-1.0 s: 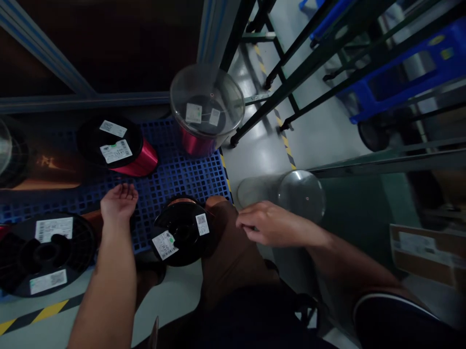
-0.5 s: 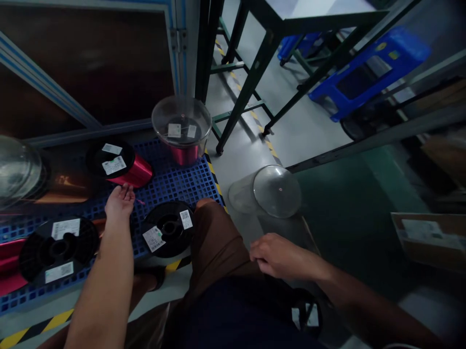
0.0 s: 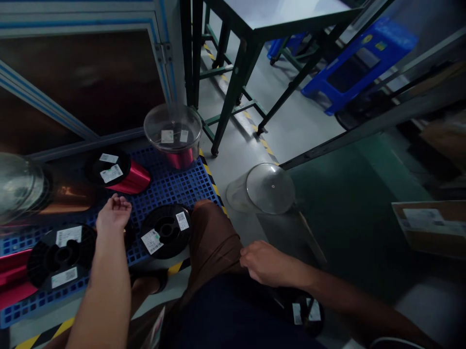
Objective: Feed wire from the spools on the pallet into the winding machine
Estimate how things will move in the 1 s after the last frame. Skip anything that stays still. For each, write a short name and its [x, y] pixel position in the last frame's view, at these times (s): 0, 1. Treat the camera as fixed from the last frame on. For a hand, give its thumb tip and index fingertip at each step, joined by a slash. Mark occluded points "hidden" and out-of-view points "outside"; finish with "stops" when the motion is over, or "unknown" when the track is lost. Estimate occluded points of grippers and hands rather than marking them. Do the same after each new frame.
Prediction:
thin copper wire: [135, 209] [264, 218]
left hand: [113, 200]/[115, 196] [242, 227]/[247, 224]

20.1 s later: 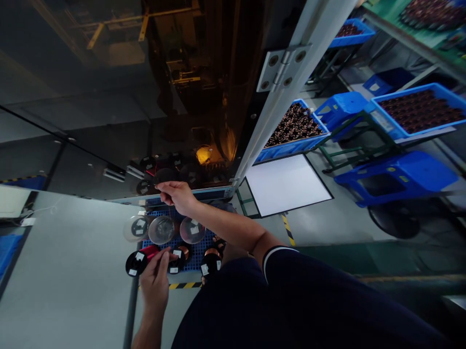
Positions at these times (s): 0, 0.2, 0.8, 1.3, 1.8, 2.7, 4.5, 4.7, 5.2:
thin copper wire: [164, 219] [164, 218] [162, 205] [166, 194] [156, 197] [160, 197] [156, 185] [156, 186] [168, 179]
left hand: [167, 255]/[167, 249] [168, 253]/[169, 248] [163, 236]/[163, 233] [160, 207]/[159, 207] [162, 216]/[161, 217] [171, 211]/[170, 212] [159, 195]/[159, 199] [160, 194]/[161, 197] [166, 178]/[166, 180]
right hand: [156, 184]/[157, 189] [158, 181]/[158, 186] [157, 162]/[156, 169] [176, 162]/[167, 175] [147, 171]/[154, 187] [146, 177]/[153, 184] [147, 160]/[156, 179] [147, 167]/[152, 176] [170, 179]/[173, 181]

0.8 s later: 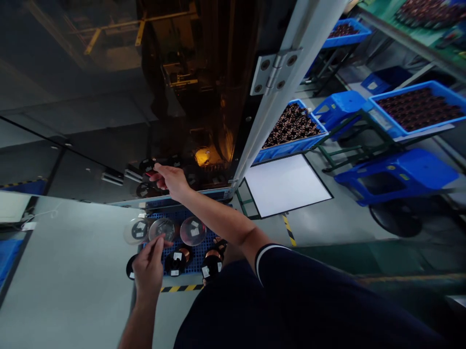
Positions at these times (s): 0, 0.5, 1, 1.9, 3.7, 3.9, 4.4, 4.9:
thin copper wire: [160, 208] [164, 197] [154, 200] [158, 200] [154, 189] [154, 189] [166, 182] [147, 188]
left hand: [162, 240]/[162, 236] [159, 210]/[158, 210] [161, 219]/[160, 220] [170, 214]/[169, 215] [157, 198]/[158, 202] [159, 197]/[160, 200] [164, 181]/[165, 183] [159, 197]/[160, 200]
right hand: [155, 165]/[154, 173] [174, 165]/[165, 178] [144, 174]/[153, 191] [144, 181]/[151, 188] [145, 164]/[154, 182] [145, 170]/[150, 180] [169, 182]/[172, 184] [138, 171]/[147, 180]

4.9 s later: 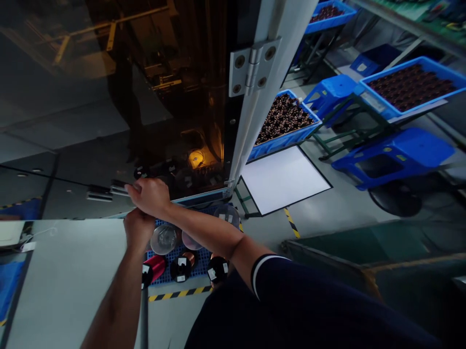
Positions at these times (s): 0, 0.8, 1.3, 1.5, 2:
thin copper wire: [136, 204] [151, 194] [168, 208] [172, 207] [180, 209]
left hand: [151, 211]/[152, 214] [141, 190]/[141, 187] [141, 196]/[124, 181] [145, 193]/[130, 177] [156, 200]/[149, 201]
right hand: [124, 188]/[134, 195] [160, 200]/[163, 207] [191, 219]/[190, 221] [197, 219]/[195, 221] [206, 222]/[203, 224]

